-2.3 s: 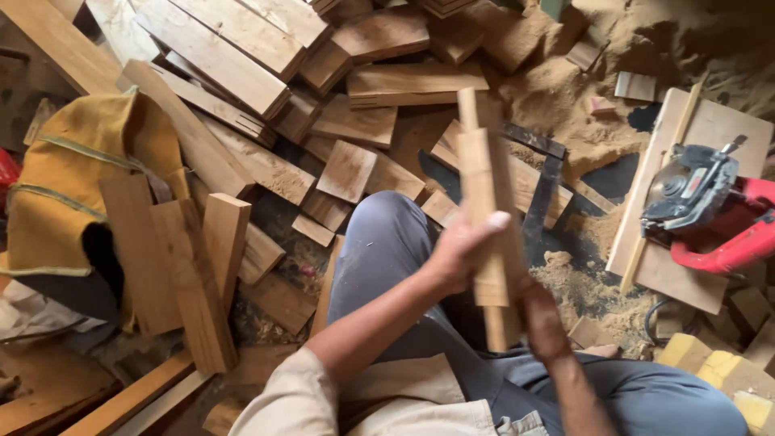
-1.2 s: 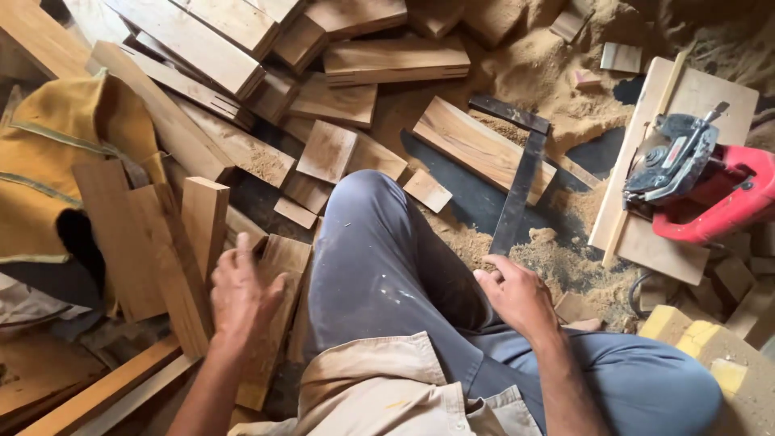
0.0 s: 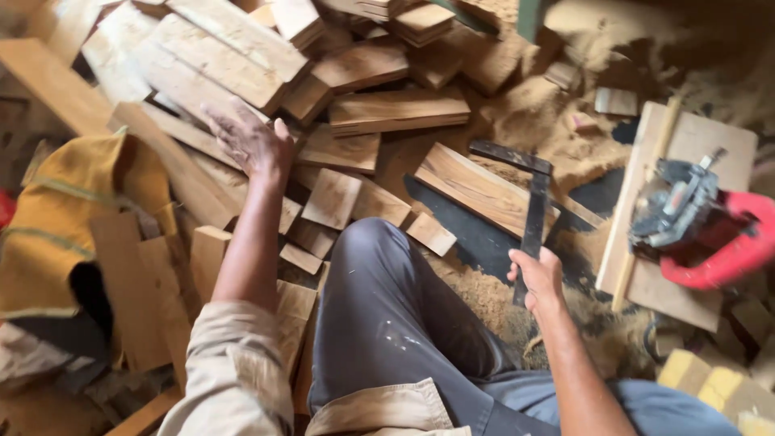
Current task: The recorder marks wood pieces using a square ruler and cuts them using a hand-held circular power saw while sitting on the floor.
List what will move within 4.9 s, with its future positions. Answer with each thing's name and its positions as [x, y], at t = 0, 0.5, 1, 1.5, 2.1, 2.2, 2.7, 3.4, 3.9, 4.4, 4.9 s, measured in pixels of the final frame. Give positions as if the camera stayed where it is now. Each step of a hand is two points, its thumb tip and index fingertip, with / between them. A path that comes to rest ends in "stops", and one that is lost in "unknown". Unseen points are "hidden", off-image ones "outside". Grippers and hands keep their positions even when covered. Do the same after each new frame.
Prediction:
wide plank with tenon ends: [291, 317] [272, 326] [256, 334] [231, 303] [520, 255] [519, 267] [510, 260] [509, 259] [508, 262] [517, 256] [512, 255]
metal try square: [535, 218] [599, 206] [513, 218] [454, 194] stops
plank with dark streak: [271, 376] [271, 376] [271, 376] [271, 376] [333, 290] [334, 293] [263, 331] [256, 106] [363, 197] stops
thick short plank: [208, 260] [208, 260] [208, 260] [208, 260] [208, 260] [208, 260] [208, 260] [206, 276] [215, 272] hidden hidden
pale short plank: [240, 297] [240, 297] [240, 297] [240, 297] [240, 297] [240, 297] [240, 297] [240, 297] [240, 297] [240, 297] [196, 277]
left hand: [285, 124]/[223, 108] [424, 147]/[414, 119] [280, 319]/[216, 296] [292, 306]/[195, 277] [340, 334]/[318, 306] [341, 333]/[318, 306] [279, 325]/[247, 299] [233, 246]/[169, 231] [243, 282]/[190, 273] [280, 89]/[244, 67] [257, 273]/[206, 263]
right hand: [510, 251]/[516, 255] [547, 295]/[565, 301] [494, 280]/[507, 283] [459, 277]/[473, 245] [517, 282]/[515, 259] [521, 281]/[520, 262] [514, 270]/[505, 260] stops

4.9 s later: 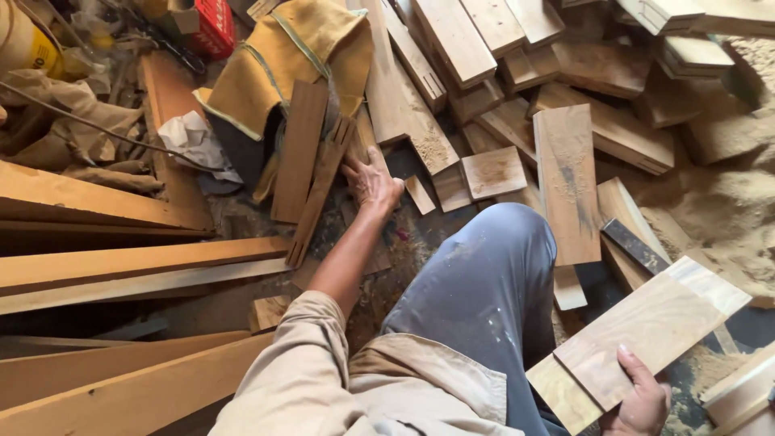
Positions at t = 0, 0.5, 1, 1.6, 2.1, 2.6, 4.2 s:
wide plank with tenon ends: [639, 342] [632, 340] [647, 348] [641, 340] [630, 339] [638, 342] [620, 348]
long slotted plank: [320, 191] [320, 191] [346, 159] [457, 59] [507, 18] stops
flat brown plank: [299, 151] [299, 151] [299, 151] [299, 151] [318, 139] hidden hidden
pale short plank: [364, 151] [451, 69] hidden hidden hidden hidden hidden
thin brown wood scrap: [373, 248] [373, 248] [373, 248] [373, 248] [373, 248] [373, 248] [285, 261]
left hand: [398, 182]/[369, 146] [463, 108]/[433, 64] [352, 207]/[312, 163] outside/[421, 30] [324, 189]/[289, 160] [462, 7]/[459, 21] [282, 258]/[276, 237]
right hand: [628, 351]/[627, 340] [619, 348]/[617, 336] [630, 356]/[633, 341] [619, 348]/[616, 341] [611, 347]/[611, 343] [620, 346]/[624, 338] [641, 339]/[616, 316]

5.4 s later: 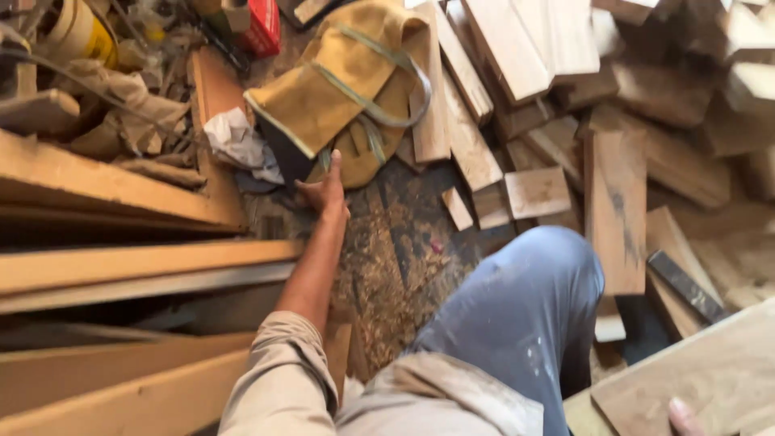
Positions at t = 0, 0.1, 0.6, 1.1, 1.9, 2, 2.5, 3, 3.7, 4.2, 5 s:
wide plank with tenon ends: [690, 381] [694, 380] [711, 373] [731, 366] [731, 410] [738, 422] [721, 414] [747, 418] [401, 215] [391, 215] [459, 206]
metal try square: [687, 288] [687, 288] [687, 288] [687, 288] [687, 288] [687, 288] [687, 288] [687, 288] [687, 288] [687, 288] outside
yellow cloth bag: [345, 91] [357, 92] [311, 53] [286, 57] [340, 81] stops
plank with dark streak: [618, 212] [618, 212] [618, 212] [618, 212] [618, 212] [618, 212] [618, 212] [618, 212] [618, 212] [618, 212] [707, 285]
long pale board: [430, 85] [430, 85] [430, 85] [430, 85] [421, 90] [419, 92] [367, 134] stops
square wood offcut: [536, 193] [536, 193] [536, 193] [536, 193] [536, 193] [536, 193] [559, 208] [566, 217] stops
left hand: [340, 153]/[292, 181] [352, 137]/[330, 170] [309, 28]/[271, 42] [332, 73]/[272, 46] [406, 159]/[392, 113] [375, 150]/[379, 122] [513, 178]/[470, 156] [520, 169]/[479, 151] [422, 241]/[431, 196] [412, 235]/[418, 196] [644, 301]/[737, 300]

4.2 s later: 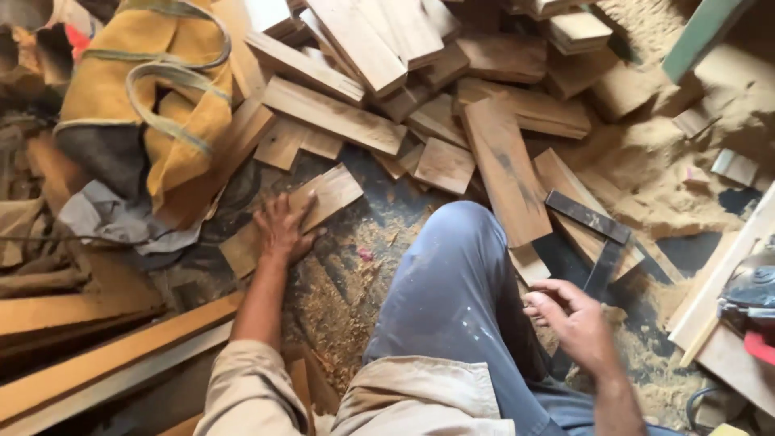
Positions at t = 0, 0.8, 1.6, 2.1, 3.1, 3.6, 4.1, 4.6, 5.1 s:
wide plank with tenon ends: [292, 220] [343, 189] stops
metal try square: [602, 269] [617, 294] [691, 284] [667, 260] [666, 254] [695, 261] [702, 265] [718, 251] outside
red circular saw with wooden base: [748, 303] [748, 303] [748, 303] [748, 303] [756, 342] [666, 322] [667, 307] [652, 314] [660, 313]
plank with dark streak: [506, 172] [548, 174] [622, 209] [630, 221] [627, 213] [629, 209] [623, 204] [634, 197] [671, 199]
left hand: [324, 232]/[315, 194] [528, 208]/[589, 178] [588, 248]/[648, 193] [648, 217]/[646, 188] [641, 216]/[625, 182] [651, 214]/[630, 181] [638, 206]/[619, 173] [654, 200]/[632, 169] [650, 217]/[658, 193]
right hand: [534, 298]/[529, 286] [562, 315]/[618, 319] [615, 308]/[627, 313] [580, 274]/[596, 288] outside [764, 353]/[772, 343] outside [732, 334]/[719, 334] outside/[773, 364]

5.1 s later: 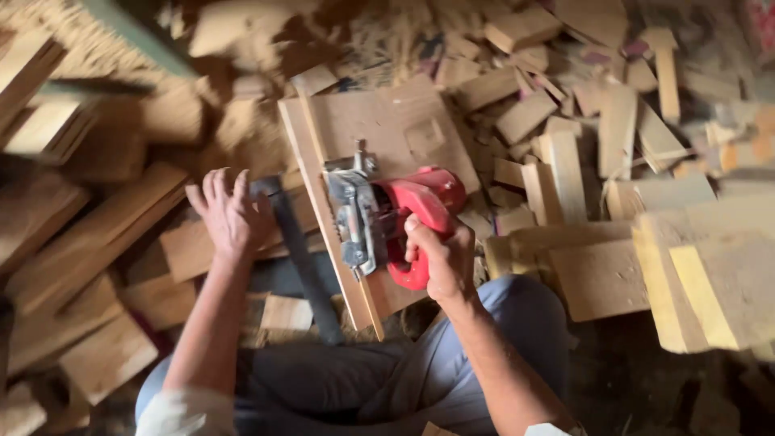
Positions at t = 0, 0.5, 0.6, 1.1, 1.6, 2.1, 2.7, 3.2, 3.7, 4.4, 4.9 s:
metal try square: [294, 242] [294, 242] [294, 242] [301, 262] [253, 277] [240, 279] [243, 276] [246, 273] [251, 268] stops
red circular saw with wooden base: [375, 212] [480, 151] [478, 146] [409, 207] [349, 246] [314, 262] [306, 258] [301, 258] [300, 255] [294, 247] [280, 246]
plank with dark streak: [230, 233] [230, 233] [230, 233] [247, 231] [224, 244] [207, 247] [212, 242] [215, 242] [219, 239] stops
large wood block with recess: [430, 133] [371, 112] [363, 110] [441, 126] stops
left hand: [278, 192]/[258, 173] [379, 163]/[389, 164] [386, 156]/[398, 153] [271, 195]/[259, 184] [265, 193]/[233, 178] [269, 190]/[236, 183] [259, 181]/[237, 182] stops
right hand: [412, 223]/[409, 222] [495, 208]/[497, 192] [503, 203]/[502, 188] [430, 223]/[427, 218] [394, 239]/[395, 229] [379, 250]/[380, 256] [377, 243]/[379, 254] [375, 243]/[376, 250] [373, 241]/[372, 245] [369, 232]/[369, 236] [361, 225]/[358, 224]

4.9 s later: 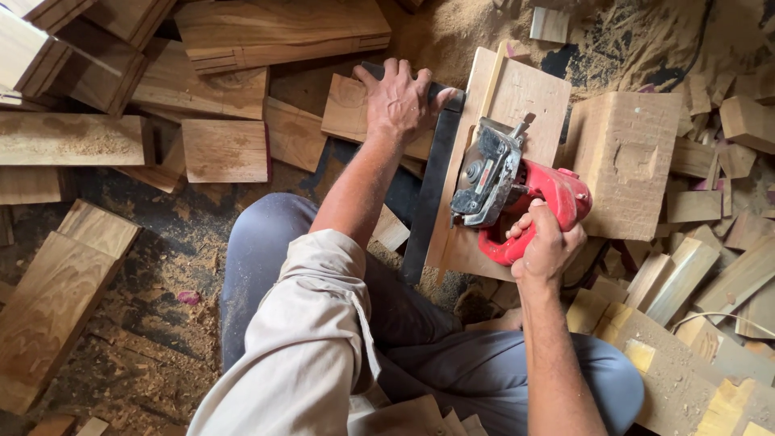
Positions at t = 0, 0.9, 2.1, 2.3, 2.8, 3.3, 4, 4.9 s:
metal try square: [436, 170] [431, 172] [426, 165] [425, 161] [433, 163] [410, 180] [410, 180] [428, 149]
red circular saw with wooden base: [505, 178] [505, 150] [517, 87] [568, 107] [698, 188] [673, 199] [651, 190] [615, 158]
plank with dark streak: [387, 119] [386, 116] [386, 113] [399, 119] [399, 121] [391, 112] [391, 112] [408, 113]
left hand: [452, 91]/[423, 77] [448, 90]/[419, 74] [441, 84]/[413, 71] [436, 82]/[410, 70] [442, 83]/[413, 65] [465, 146]/[487, 91] [476, 167]/[499, 102] [416, 122]/[426, 84]
right hand: [538, 204]/[534, 200] [542, 172]/[539, 164] [563, 90]/[564, 89] [624, 124]/[621, 120] outside/[761, 236] [719, 220]/[717, 219] [678, 199]/[669, 203] [667, 170]/[659, 171]

